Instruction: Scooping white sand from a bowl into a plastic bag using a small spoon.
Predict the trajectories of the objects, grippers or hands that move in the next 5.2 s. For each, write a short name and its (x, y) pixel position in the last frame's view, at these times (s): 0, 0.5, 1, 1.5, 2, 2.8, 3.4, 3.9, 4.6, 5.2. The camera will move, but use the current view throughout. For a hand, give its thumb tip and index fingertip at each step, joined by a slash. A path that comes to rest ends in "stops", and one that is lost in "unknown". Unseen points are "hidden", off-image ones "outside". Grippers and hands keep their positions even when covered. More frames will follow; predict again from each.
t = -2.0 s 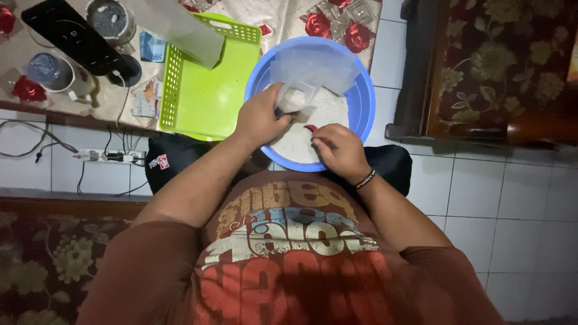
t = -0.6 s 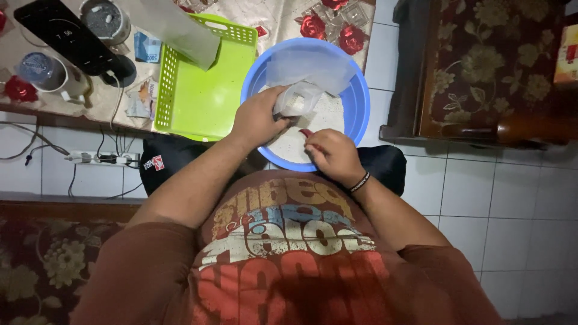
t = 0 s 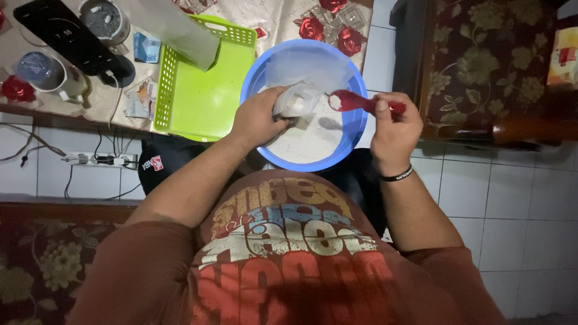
small red spoon: (361, 102) (349, 105) (308, 133) (361, 105) (361, 91) (338, 120) (362, 90) (311, 133) (359, 98) (339, 114)
right hand: (381, 99)/(380, 98) (357, 104)/(357, 103) (307, 139)/(307, 136) (382, 99)/(379, 98) (375, 90)/(373, 92) (353, 110)/(349, 110) (371, 89)/(369, 91) (307, 142)/(306, 139) (376, 93)/(373, 95) (340, 113)/(339, 110)

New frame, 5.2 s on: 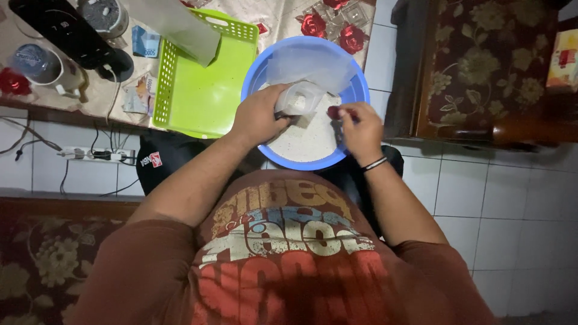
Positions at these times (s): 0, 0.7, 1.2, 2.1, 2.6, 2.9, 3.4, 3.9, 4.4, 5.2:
small red spoon: (340, 113) (354, 109) (368, 83) (342, 118) (349, 85) (345, 104) (315, 129) (369, 99) (369, 85) (330, 123)
right hand: (342, 111)/(341, 108) (372, 100)/(367, 98) (383, 80)/(381, 79) (361, 106)/(355, 107) (356, 91)/(358, 88) (349, 104)/(349, 102) (317, 128)/(316, 127) (391, 92)/(387, 88) (384, 81)/(382, 80) (339, 119)/(337, 118)

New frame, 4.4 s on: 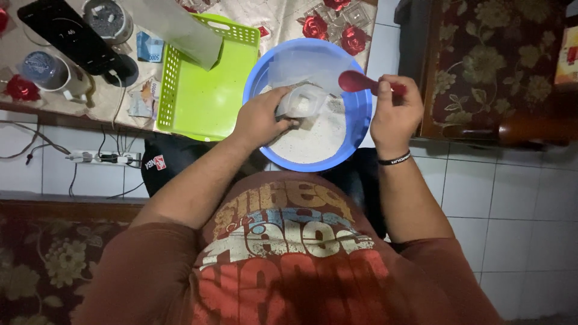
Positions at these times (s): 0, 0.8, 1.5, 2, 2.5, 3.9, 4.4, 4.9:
small red spoon: (370, 85) (332, 124) (368, 88) (311, 130) (362, 109) (340, 120) (355, 94) (326, 120)
right hand: (385, 81)/(383, 80) (341, 119)/(338, 118) (382, 86)/(382, 87) (308, 141)/(306, 139) (383, 103)/(377, 101) (358, 112)/(354, 111) (370, 94)/(369, 94) (325, 125)/(324, 122)

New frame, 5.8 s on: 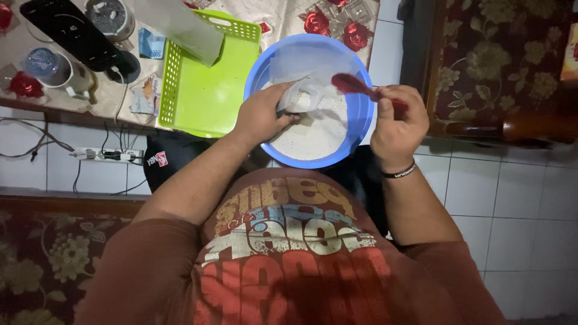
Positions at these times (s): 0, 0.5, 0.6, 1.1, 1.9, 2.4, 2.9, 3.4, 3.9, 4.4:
small red spoon: (367, 91) (329, 116) (319, 122) (358, 108) (337, 114) (331, 122) (364, 88) (332, 116) (331, 123) (369, 90)
right hand: (384, 94)/(382, 93) (328, 121)/(328, 118) (315, 133)/(313, 129) (376, 99)/(369, 101) (339, 113)/(338, 111) (345, 111)/(342, 110) (378, 86)/(378, 86) (329, 119)/(330, 116) (347, 112)/(343, 112) (390, 92)/(388, 89)

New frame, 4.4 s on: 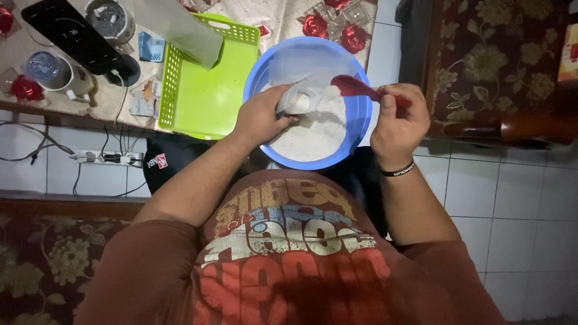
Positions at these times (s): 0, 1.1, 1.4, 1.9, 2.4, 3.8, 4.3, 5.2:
small red spoon: (368, 91) (359, 106) (368, 87) (336, 119) (343, 119) (349, 111) (369, 84) (352, 107)
right hand: (388, 93)/(386, 90) (381, 99)/(376, 97) (392, 83)/(388, 81) (336, 116)/(336, 115) (363, 107)/(358, 108) (367, 100)/(363, 100) (384, 84)/(380, 86) (371, 97)/(366, 97)

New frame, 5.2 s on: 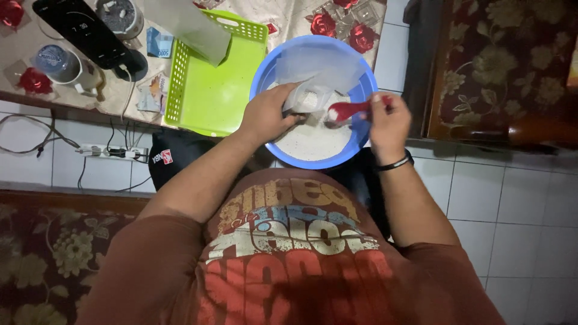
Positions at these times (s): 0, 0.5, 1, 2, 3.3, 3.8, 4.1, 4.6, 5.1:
small red spoon: (359, 107) (361, 87) (346, 113) (346, 115) (343, 113) stops
clear plastic bag with sand: (308, 97) (307, 97) (281, 77) (172, 42) (183, 65) stops
left hand: (301, 116)/(300, 83) (300, 119)/(299, 85) (290, 96)/(271, 75) (190, 57)/(161, 52) (275, 96)/(270, 76) (290, 78)/(286, 50) (286, 75)/(287, 65) (286, 79)/(281, 83) (289, 78)/(288, 68)
right hand: (378, 97)/(373, 97) (379, 84)/(375, 83) (352, 105)/(351, 104) (353, 107)/(351, 105) (340, 109)/(342, 105) (342, 110)/(342, 105) (343, 109)/(342, 104) (346, 109)/(347, 98) (343, 109)/(348, 101)

